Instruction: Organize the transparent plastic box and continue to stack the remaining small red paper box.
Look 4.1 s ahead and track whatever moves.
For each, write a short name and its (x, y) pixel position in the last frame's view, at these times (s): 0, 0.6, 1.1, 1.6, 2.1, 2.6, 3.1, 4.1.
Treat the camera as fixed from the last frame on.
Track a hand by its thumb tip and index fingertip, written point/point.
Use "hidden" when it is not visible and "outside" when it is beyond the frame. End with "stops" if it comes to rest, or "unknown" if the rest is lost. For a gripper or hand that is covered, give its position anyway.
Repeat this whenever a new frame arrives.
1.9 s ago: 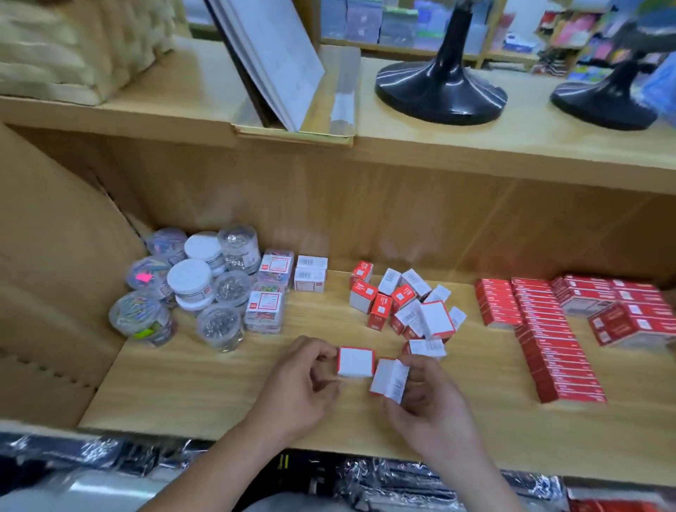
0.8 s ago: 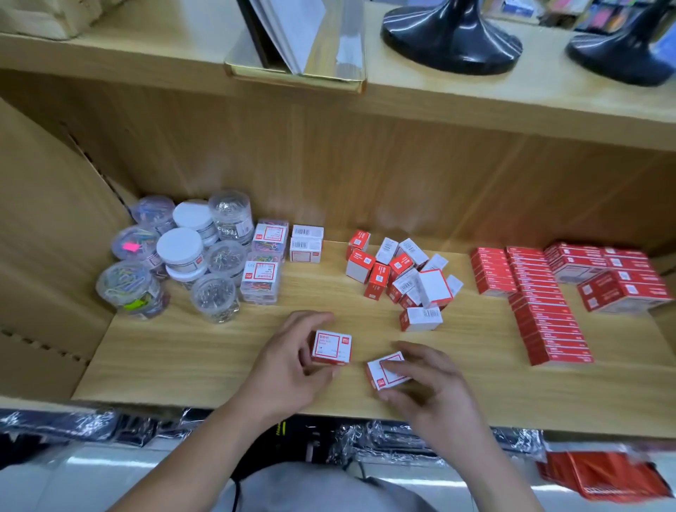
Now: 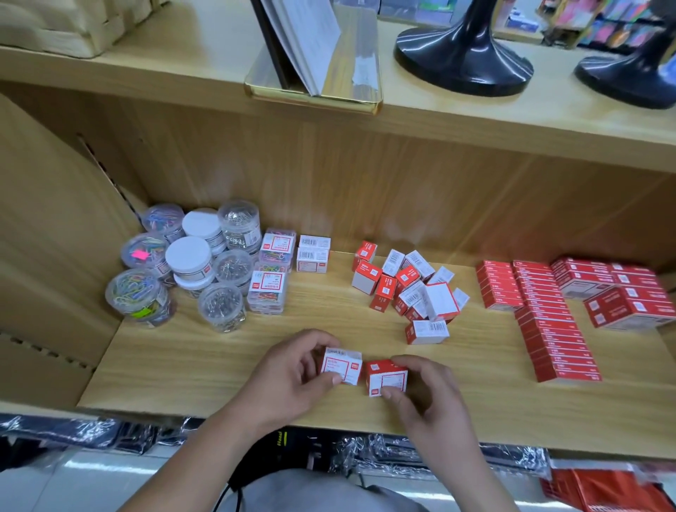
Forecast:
small red and white paper box: (342, 365) (344, 374) (350, 367) (320, 323) (305, 281) stops
small red and white paper box: (387, 378) (366, 355) (354, 349) (324, 307) (308, 267) stops
small red and white paper box: (367, 278) (367, 278) (367, 278) (367, 278) (367, 278) (367, 278) (361, 297) (347, 342)
small red and white paper box: (428, 331) (428, 331) (428, 331) (428, 331) (428, 331) (425, 327) (430, 350) (395, 352)
left hand: (338, 376)/(341, 344) (336, 385)/(338, 359) (339, 374)/(348, 338) (302, 333)/(312, 320) (273, 313)/(276, 297) (344, 334)/(347, 306) (369, 294)/(378, 270) (348, 358)/(346, 328)
right hand: (385, 391)/(393, 361) (371, 365)/(368, 348) (352, 388)/(363, 339) (321, 336)/(334, 309) (299, 291)/(308, 276) (404, 328)/(408, 312) (412, 362)/(424, 348) (390, 367)/(401, 338)

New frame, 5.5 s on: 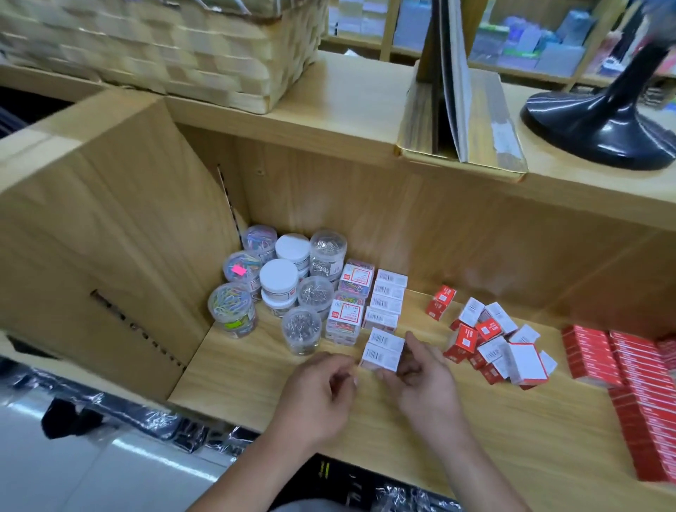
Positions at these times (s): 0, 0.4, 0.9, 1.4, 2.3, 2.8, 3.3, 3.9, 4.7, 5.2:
small red and white paper box: (386, 342) (377, 332) stops
small red and white paper box: (462, 342) (462, 342) (462, 342) (462, 342) (462, 342) (462, 342) (462, 342) (450, 364) (410, 402) (412, 407)
small red and white paper box: (527, 363) (527, 363) (527, 363) (527, 363) (527, 363) (527, 363) (527, 363) (538, 371) (463, 403) (461, 409)
left hand: (352, 379)/(357, 368) (357, 380)/(362, 349) (364, 387)/(367, 342) (357, 387)/(362, 354) (358, 391)/(363, 348) (362, 375)/(365, 341) (370, 381)/(377, 368) (459, 372)/(463, 350) (399, 408)/(398, 378) (398, 415)/(403, 390)
right hand: (379, 373)/(396, 330) (370, 362)/(380, 328) (374, 361)/(374, 332) (372, 361)/(390, 311) (372, 363)/(388, 314) (382, 364)/(376, 346) (457, 376)/(455, 368) (525, 386)/(536, 376) (496, 390)/(485, 427) (462, 432)/(469, 407)

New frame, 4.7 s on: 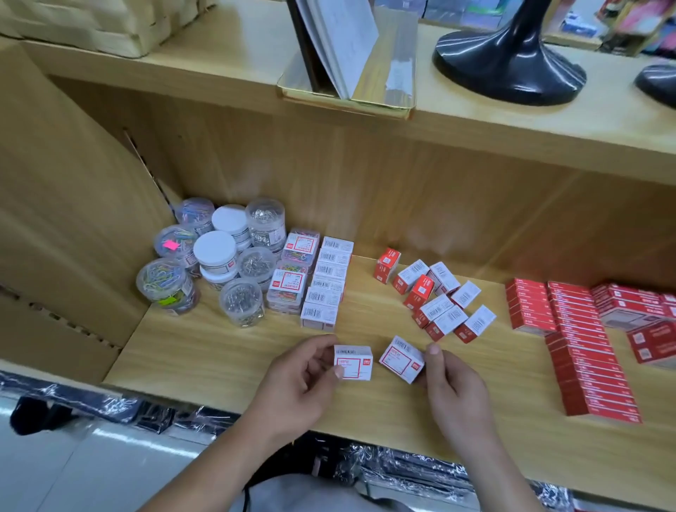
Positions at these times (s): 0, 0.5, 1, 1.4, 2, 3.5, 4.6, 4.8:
small red and white paper box: (353, 363) (354, 367) (381, 377) (388, 375) (332, 248) stops
small red and white paper box: (402, 359) (400, 365) (392, 360) (389, 354) (336, 234) stops
small red and white paper box: (388, 264) (388, 264) (388, 264) (388, 264) hidden (388, 254) (385, 356) (387, 366)
small red and white paper box: (448, 322) (448, 322) (448, 322) (448, 322) (448, 322) (438, 326) (435, 366) (432, 372)
left hand: (340, 369)/(339, 341) (340, 376)/(344, 352) (379, 389)/(381, 328) (379, 384)/(379, 350) (285, 262)/(287, 245) (377, 276)/(398, 258) (389, 388)/(388, 337) (398, 388)/(394, 349)
right hand: (432, 344)/(422, 379) (400, 386)/(407, 363) (392, 414)/(402, 358) (383, 403)/(395, 349) (330, 259)/(345, 238) (443, 307)/(447, 296) (423, 397)/(429, 368) (424, 384)/(440, 370)

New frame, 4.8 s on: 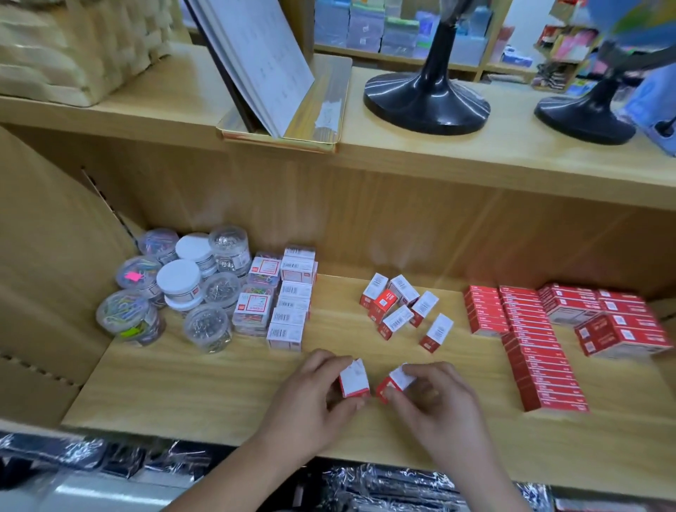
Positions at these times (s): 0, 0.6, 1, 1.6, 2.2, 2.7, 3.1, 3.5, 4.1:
small red and white paper box: (354, 379) (329, 383) (329, 385) (327, 380) (338, 390) (340, 389) (342, 392) (335, 370) (293, 295)
small red and white paper box: (396, 381) (402, 374) (384, 373) (383, 406) (372, 365) (348, 367) (340, 372) (332, 349) (293, 278)
left hand: (363, 399)/(358, 361) (313, 373)/(320, 368) (318, 382)/(314, 361) (314, 388)/(315, 362) (323, 398)/(323, 374) (327, 405)/(322, 359) (332, 406)/(332, 359) (321, 381)/(322, 345) (261, 314)/(264, 289)
right hand: (388, 394)/(402, 378) (405, 370)/(409, 379) (379, 395)/(380, 352) (384, 430)/(400, 372) (375, 376)/(378, 343) (336, 414)/(352, 357) (349, 410)/(346, 356) (337, 393)/(338, 347) (296, 309)/(295, 282)

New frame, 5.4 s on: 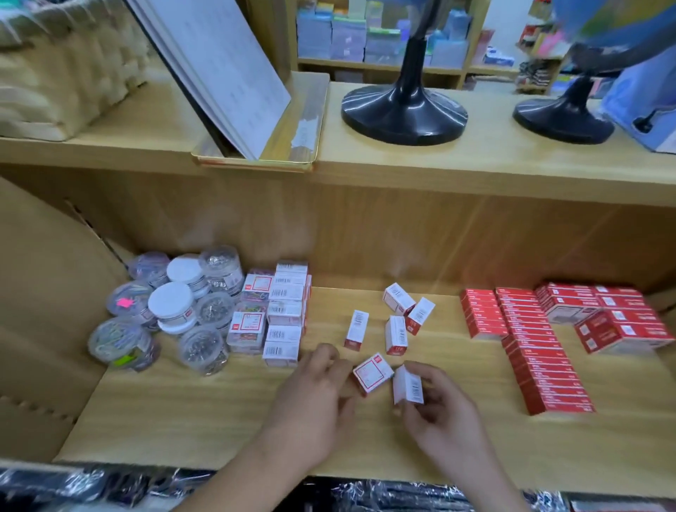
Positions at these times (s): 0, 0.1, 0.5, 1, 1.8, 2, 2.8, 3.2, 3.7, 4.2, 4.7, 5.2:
small red and white paper box: (372, 373) (371, 374) (367, 390) (341, 394) (343, 400) (345, 403) (346, 406) (340, 399) (342, 406) (284, 343) stops
small red and white paper box: (408, 386) (410, 385) (413, 379) (387, 381) (380, 378) (376, 374) (338, 378) (340, 376) (341, 386) (284, 324) stops
small red and white paper box: (357, 328) (357, 328) (357, 328) (357, 328) (357, 328) (357, 328) (357, 328) (357, 328) (357, 328) (357, 328) (357, 328) (340, 323)
left hand: (355, 401)/(355, 375) (358, 403)/(355, 377) (367, 406)/(364, 382) (330, 411)/(329, 382) (331, 416)/(331, 393) (333, 416)/(338, 393) (332, 408)/(332, 388) (335, 410)/(333, 361) (341, 418)/(334, 384) (267, 363)/(265, 333) (261, 353)/(273, 324) (355, 367)/(362, 346)
right hand: (406, 410)/(401, 375) (409, 409)/(407, 375) (414, 404)/(417, 370) (390, 402)/(395, 383) (399, 410)/(386, 368) (387, 386)/(384, 363) (337, 363)/(341, 365) (335, 424)/(342, 369) (348, 426)/(351, 377) (299, 361)/(298, 312) (287, 360)/(294, 318) (386, 322)/(389, 307)

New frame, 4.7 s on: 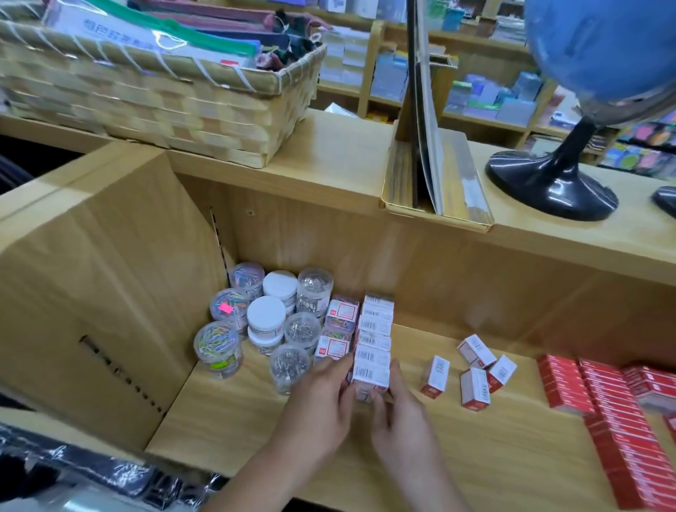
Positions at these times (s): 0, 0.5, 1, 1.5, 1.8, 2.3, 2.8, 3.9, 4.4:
small red and white paper box: (436, 376) (439, 372) (428, 419) (376, 444) (381, 448) (355, 435) (360, 427) (359, 406) (359, 406)
small red and white paper box: (476, 352) (475, 350) (466, 374) (433, 390) (432, 392) (432, 392) (432, 392) (432, 392) (446, 395)
small red and white paper box: (475, 387) (468, 388) (472, 406) (449, 427) (448, 426) (448, 426) (448, 426) (448, 426) (451, 433)
small red and white paper box: (500, 373) (493, 379) (484, 392) (474, 405) (468, 413) stops
left hand: (353, 384)/(370, 357) (453, 419)/(457, 398) (438, 441)/(445, 419) (374, 449)/(374, 434) (375, 471)/(382, 450) (350, 449)/(347, 410) (349, 444)/(358, 435) (344, 432)/(336, 425) (431, 413)/(443, 364)
right hand: (373, 395)/(381, 353) (476, 376)/(479, 361) (466, 404)/(463, 374) (435, 430)/(435, 404) (402, 445)/(391, 441) (369, 444)/(376, 417) (363, 448)/(365, 399) (377, 441)/(384, 426) (455, 452)/(470, 452)

